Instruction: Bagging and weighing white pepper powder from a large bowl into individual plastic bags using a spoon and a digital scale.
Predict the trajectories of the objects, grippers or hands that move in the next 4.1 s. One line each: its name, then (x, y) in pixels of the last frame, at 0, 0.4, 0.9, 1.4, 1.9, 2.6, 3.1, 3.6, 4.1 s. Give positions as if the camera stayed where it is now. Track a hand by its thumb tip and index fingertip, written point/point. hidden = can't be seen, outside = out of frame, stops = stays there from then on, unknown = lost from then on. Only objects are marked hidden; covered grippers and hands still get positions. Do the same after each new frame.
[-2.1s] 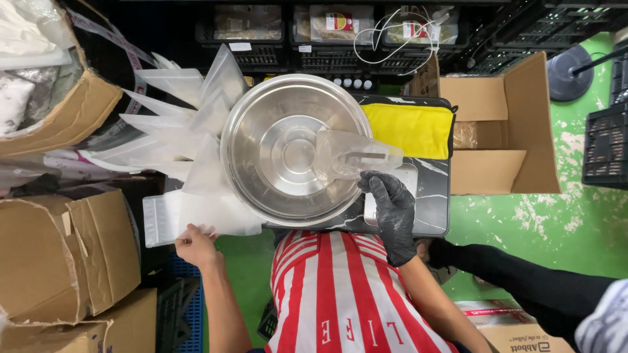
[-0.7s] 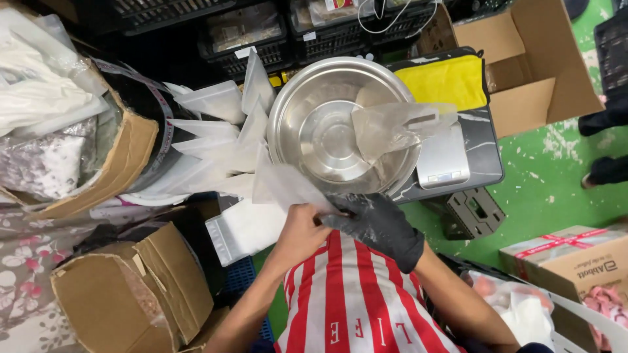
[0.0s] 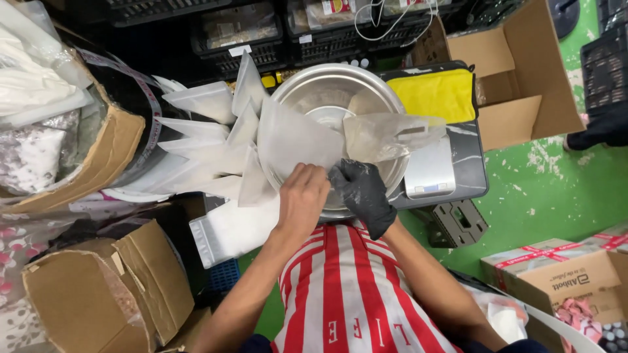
small frosted zip pouch: (297, 140) (291, 127) (313, 129) (326, 141) (330, 143) (335, 155) (327, 228) (382, 212) (344, 193)
left hand: (319, 175)/(322, 188) (311, 166)/(312, 144) (282, 125)/(262, 104) (293, 137)/(278, 125) (287, 139)/(282, 126) (285, 150)/(285, 155) (358, 248)/(373, 204) (392, 231)/(405, 185) (374, 209)/(363, 164)
right hand: (331, 170)/(333, 179) (346, 139)/(340, 138) (369, 143)/(359, 136) (365, 132)/(360, 136) (361, 164)/(360, 136) (378, 172)/(376, 148) (361, 237)/(361, 215) (394, 126)/(392, 123) (388, 122)/(389, 113)

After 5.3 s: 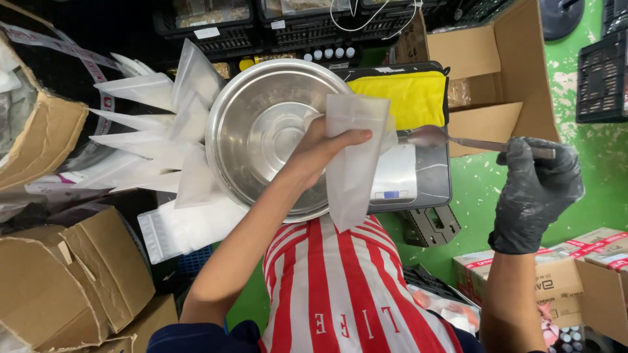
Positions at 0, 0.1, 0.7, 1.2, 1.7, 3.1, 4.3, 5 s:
small frosted zip pouch: (353, 160) (364, 159) (359, 155) (254, 198) (213, 207) (104, 256) (43, 275) (115, 205)
large labelled white pepper powder bag: (389, 132) (316, 125) (313, 126) (285, 134) (268, 163) (260, 166) (225, 178) (213, 168)
metal spoon: (476, 144) (478, 141) (465, 140) (347, 122) (311, 150) hidden hidden hidden
left hand: (370, 134)/(367, 118) (379, 128)/(378, 120) (375, 129)/(366, 115) (264, 180)/(279, 137) (217, 187)/(240, 124) (81, 285)/(164, 226) (83, 282)/(138, 229) (93, 216)/(130, 152)
right hand: (519, 138)/(522, 151) (524, 139)/(525, 150) (507, 135)/(509, 151) (378, 127)/(378, 127) (315, 141)/(320, 129) (359, 81)/(342, 76) (310, 102)/(315, 99) (298, 133)/(268, 148)

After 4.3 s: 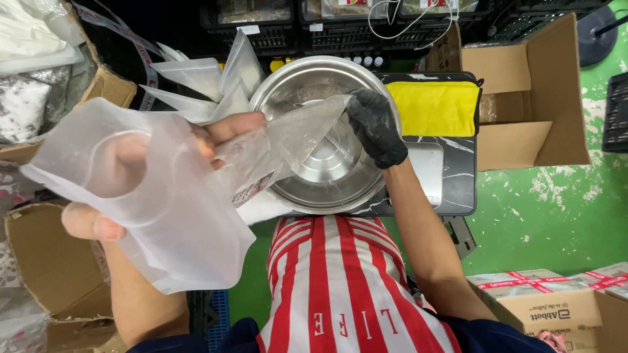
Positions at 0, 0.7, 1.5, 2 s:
small frosted zip pouch: (147, 196) (202, 149) (274, 244) (280, 227)
large labelled white pepper powder bag: (280, 149) (298, 119) (351, 90) (392, 64)
left hand: (172, 212)/(228, 168) (180, 158)/(224, 100) (263, 281)/(295, 197) (274, 267)/(295, 176)
right hand: (347, 97)/(352, 94) (334, 125)/(302, 138) (397, 91)/(378, 77) (469, 86)/(446, 49)

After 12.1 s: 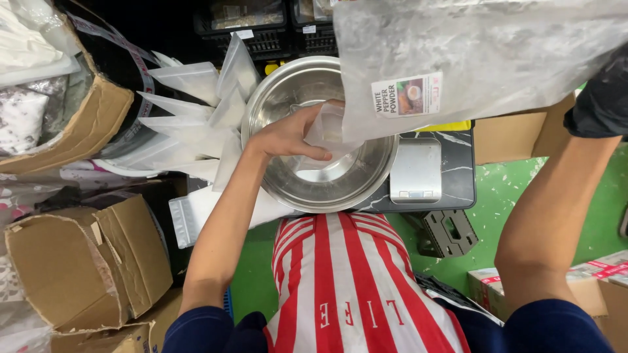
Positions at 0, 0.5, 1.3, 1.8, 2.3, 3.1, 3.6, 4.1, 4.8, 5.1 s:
small frosted zip pouch: (332, 132) (331, 153) (319, 166) (327, 174) (327, 171) (326, 167) stops
large labelled white pepper powder bag: hidden hidden (405, 115) (367, 131) (346, 137) (366, 121) (362, 107) (368, 103) (369, 116) (375, 133)
left hand: (331, 159)/(350, 114) (336, 175)/(332, 123) (340, 180)/(321, 132) (344, 193)/(325, 135) (334, 171)/(321, 136) (332, 156)/(323, 126) (331, 163)/(327, 138) (331, 162)/(327, 141) (329, 155)/(328, 138) (328, 156)/(321, 132)

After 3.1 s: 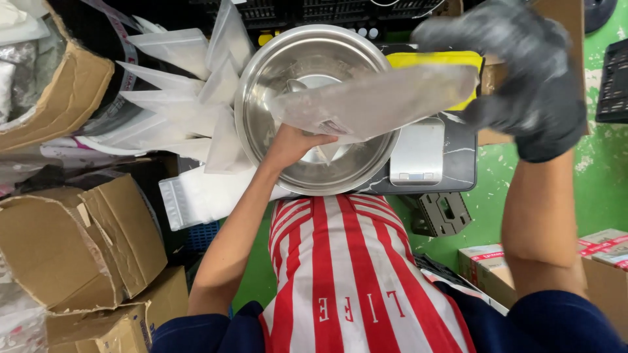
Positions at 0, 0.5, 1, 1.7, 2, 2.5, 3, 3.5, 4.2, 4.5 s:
small frosted zip pouch: (329, 150) (325, 151) (324, 152) (325, 150) (324, 150) (314, 146) (327, 152) (325, 156) hidden hidden
large labelled white pepper powder bag: (373, 101) (369, 85) (376, 81) (377, 95) (384, 115) (364, 110) (363, 112) (366, 118) (358, 118) (350, 125)
left hand: (336, 139)/(326, 105) (334, 146)/(330, 119) (334, 145)/(330, 122) (333, 138)/(331, 119) (332, 139)/(324, 113) (328, 156)/(314, 113) (336, 171)/(334, 139) (340, 166)/(337, 142) stops
right hand: (463, 119)/(439, 35) (420, 94)/(413, 79) (425, 92)/(429, 76) (490, 84)/(499, 73) (489, 79)/(501, 67) (482, 78)/(488, 73) (492, 75)/(490, 71) (481, 67)/(478, 66) (430, 100)/(438, 82) (414, 107)/(417, 92)

